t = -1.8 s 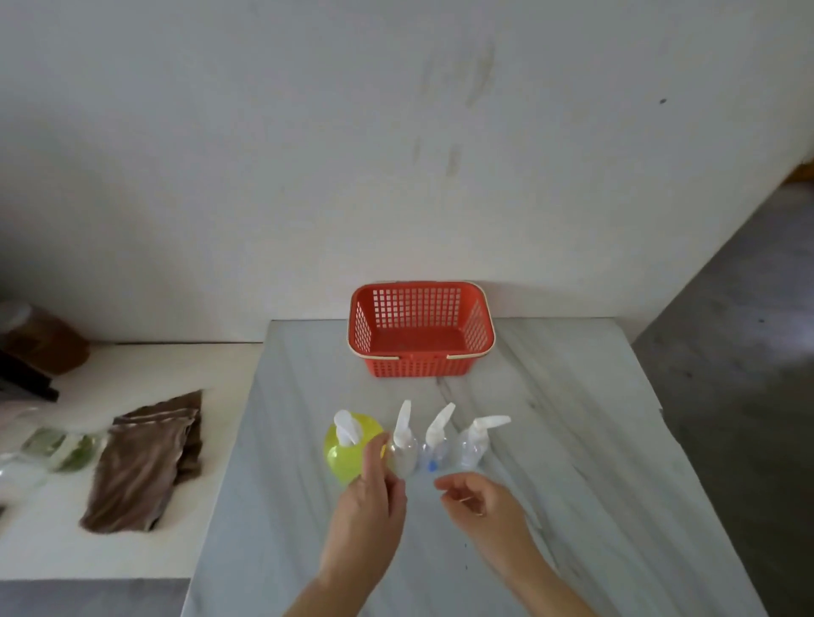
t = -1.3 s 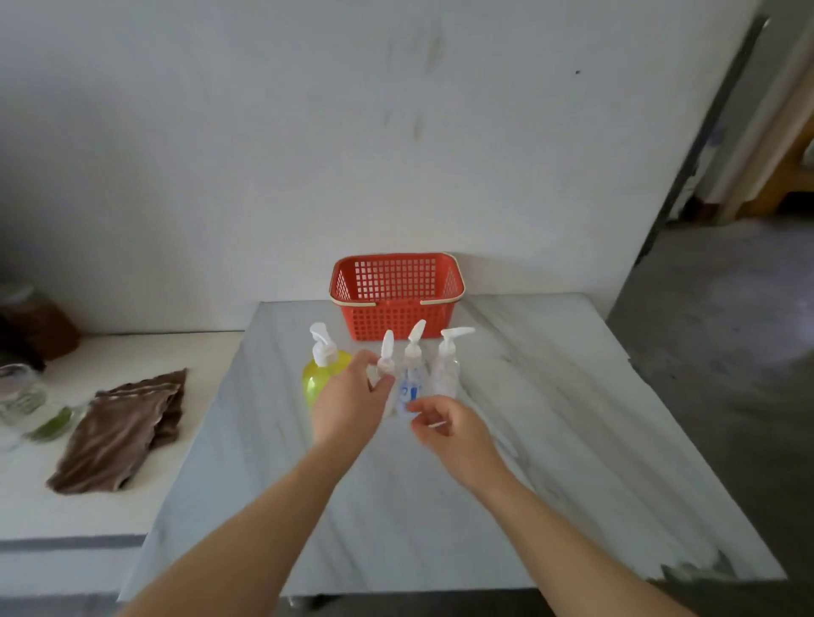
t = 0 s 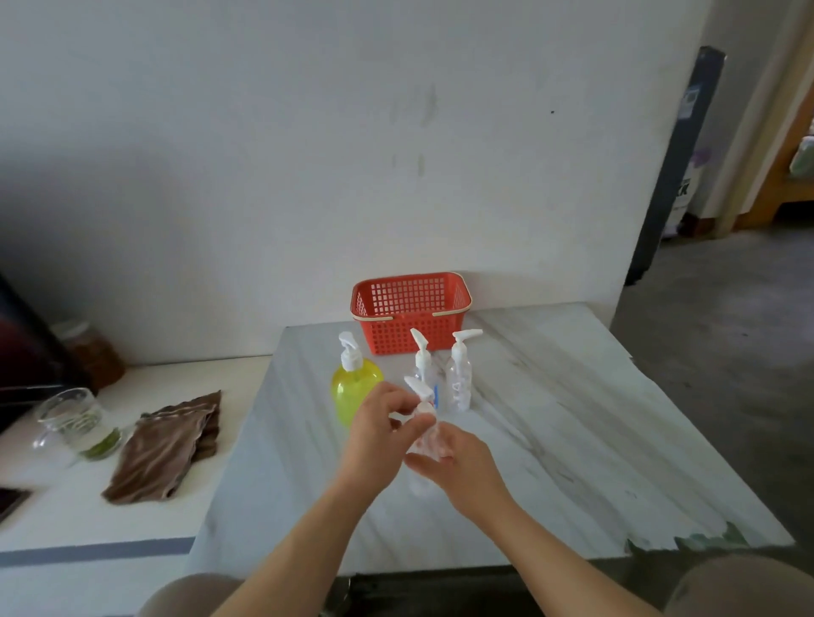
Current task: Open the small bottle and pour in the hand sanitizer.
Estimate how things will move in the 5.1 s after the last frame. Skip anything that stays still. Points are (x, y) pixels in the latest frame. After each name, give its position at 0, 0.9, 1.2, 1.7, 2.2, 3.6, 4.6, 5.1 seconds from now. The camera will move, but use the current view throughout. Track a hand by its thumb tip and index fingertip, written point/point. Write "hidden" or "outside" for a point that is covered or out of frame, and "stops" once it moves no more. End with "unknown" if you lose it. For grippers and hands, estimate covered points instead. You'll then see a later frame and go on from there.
small clear plastic bottle: (427, 439) (425, 439) (423, 434) (424, 434) (424, 431) (424, 435) (459, 418) (454, 419)
white pump cap with dip tube: (422, 397) (417, 381) (417, 374) (412, 371) (410, 371) (388, 349) (373, 367) (393, 415)
left hand: (430, 414)/(425, 414) (421, 404)/(430, 393) (431, 398)/(423, 381) (428, 396)/(431, 380) (422, 395)/(429, 374) (410, 380)/(406, 367) (346, 394)/(337, 386) (384, 425)/(372, 434)
right hand: (403, 451)/(415, 441) (411, 436)/(415, 420) (405, 428)/(413, 417) (406, 431)/(410, 412) (410, 431)/(412, 410) (405, 435)/(408, 409) (441, 416)/(452, 386) (436, 424)/(453, 395)

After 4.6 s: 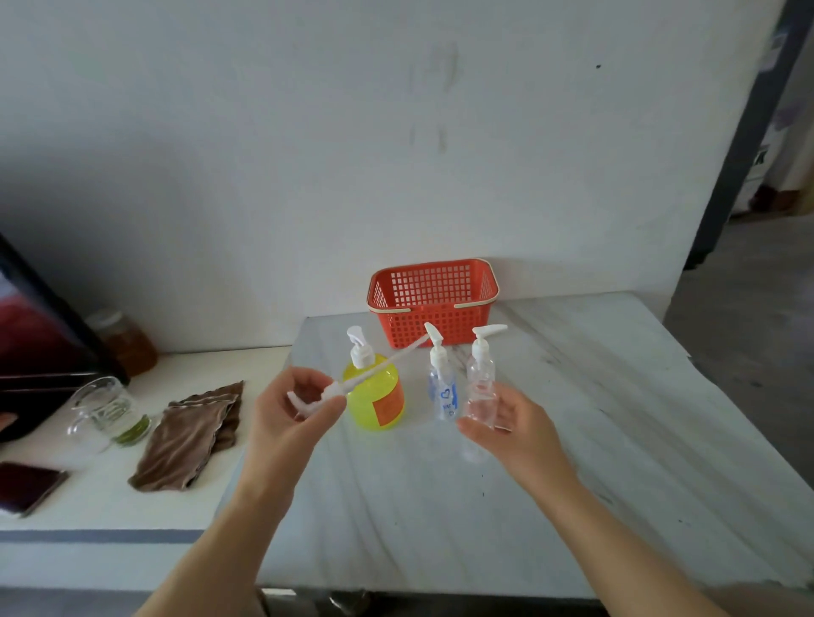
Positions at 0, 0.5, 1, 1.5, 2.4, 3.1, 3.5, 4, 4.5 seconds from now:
small clear plastic bottle: (480, 424) (474, 424) (472, 418) (461, 418) (441, 439) (431, 428) stops
white pump cap with dip tube: (336, 391) (392, 433) (425, 413) (427, 372) stops
yellow hand sanitizer pump bottle: (374, 392) (374, 392) (374, 392) (374, 392) (384, 437) (380, 450) stops
left hand: (344, 400)/(336, 390) (396, 429)/(383, 438) (430, 405)/(412, 417) (380, 375)/(362, 373) (389, 393)/(372, 411) (344, 369)/(359, 354) (390, 362)/(404, 372) (382, 375)/(404, 381) (381, 373)/(402, 380)
right hand: (457, 424)/(471, 389) (452, 432)/(472, 400) (447, 433)/(468, 400) (439, 435)/(455, 403) (417, 460)/(436, 421) (397, 443)/(404, 406) (390, 437)/(402, 404) stops

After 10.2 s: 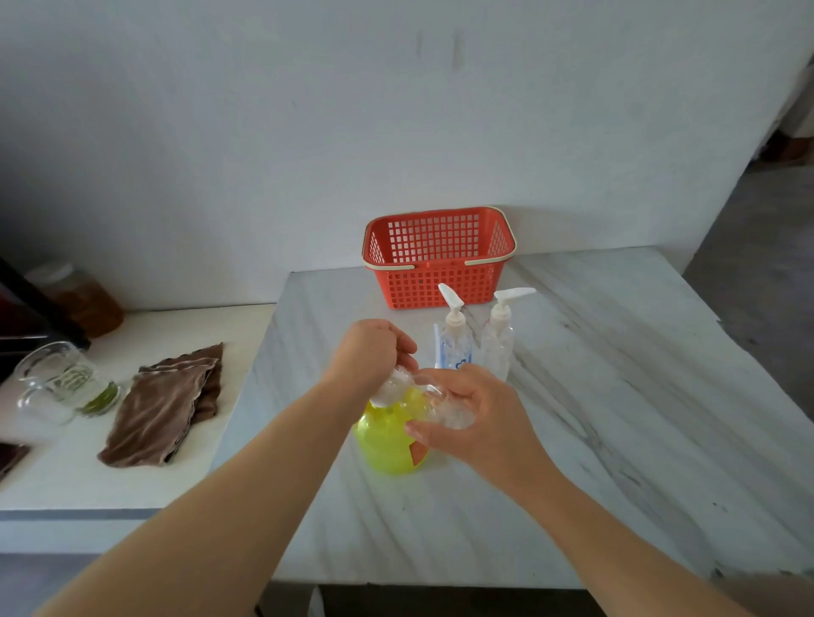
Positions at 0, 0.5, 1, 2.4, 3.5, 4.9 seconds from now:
left hand: (378, 352)/(413, 354) (386, 347)/(418, 349) (395, 341)/(417, 343) (393, 339)/(417, 341) (376, 348)/(411, 353) (387, 345)/(403, 349)

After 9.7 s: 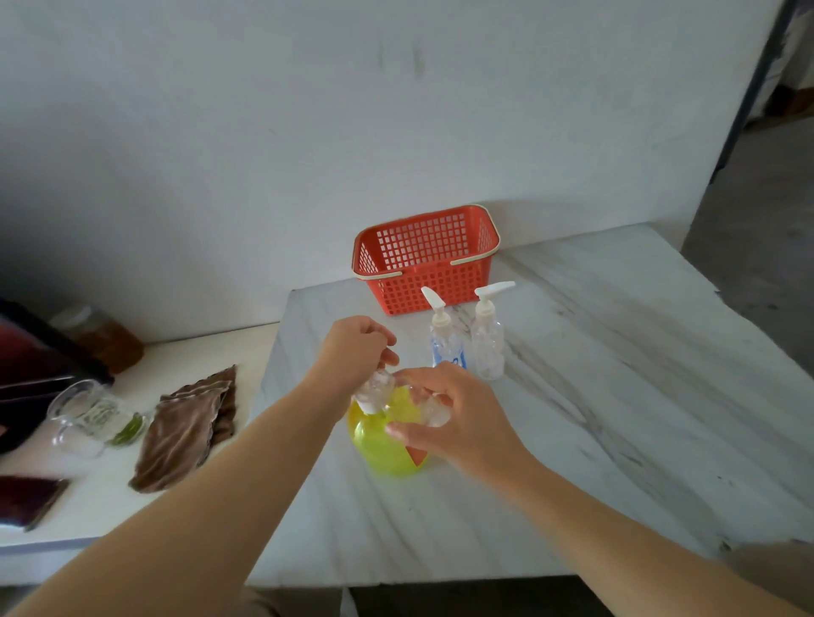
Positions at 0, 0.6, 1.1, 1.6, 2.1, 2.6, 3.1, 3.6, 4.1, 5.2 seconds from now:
left hand: (372, 343)/(394, 345) (376, 348)/(398, 352) (380, 356)/(401, 360) (384, 353)/(394, 356) (376, 346)/(398, 361) (380, 345)/(405, 352) (375, 358)/(397, 362) (379, 350)/(398, 352) stops

